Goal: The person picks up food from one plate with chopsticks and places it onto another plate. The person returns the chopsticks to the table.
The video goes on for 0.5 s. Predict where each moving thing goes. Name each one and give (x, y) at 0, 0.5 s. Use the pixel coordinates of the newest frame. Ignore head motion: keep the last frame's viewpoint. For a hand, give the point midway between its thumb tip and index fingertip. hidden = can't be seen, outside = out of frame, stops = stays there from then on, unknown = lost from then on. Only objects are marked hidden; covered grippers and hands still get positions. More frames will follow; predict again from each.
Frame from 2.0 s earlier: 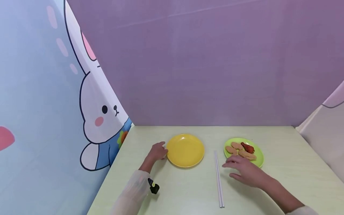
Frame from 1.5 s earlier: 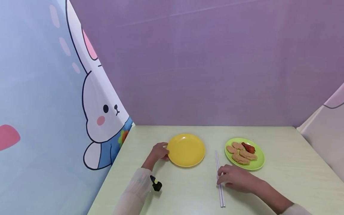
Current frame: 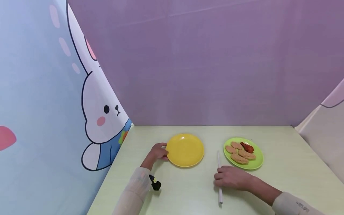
pair of white chopsticks: (219, 176) (219, 168)
right hand: (217, 186) (217, 174)

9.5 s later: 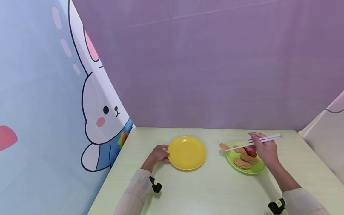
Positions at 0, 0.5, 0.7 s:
pair of white chopsticks: (253, 143) (243, 142) (238, 141)
small chicken nugget: (225, 147) (216, 146) (212, 146)
right hand: (249, 135) (240, 134) (235, 133)

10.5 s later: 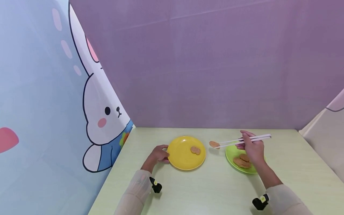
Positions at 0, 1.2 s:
pair of white chopsticks: (242, 141) (224, 146)
small chicken nugget: (214, 145) (198, 151)
right hand: (240, 132) (223, 137)

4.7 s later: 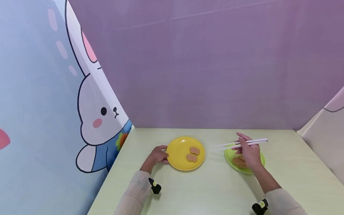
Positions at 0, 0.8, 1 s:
pair of white chopsticks: (239, 145) (259, 154) (264, 160)
right hand: (237, 135) (258, 144) (262, 149)

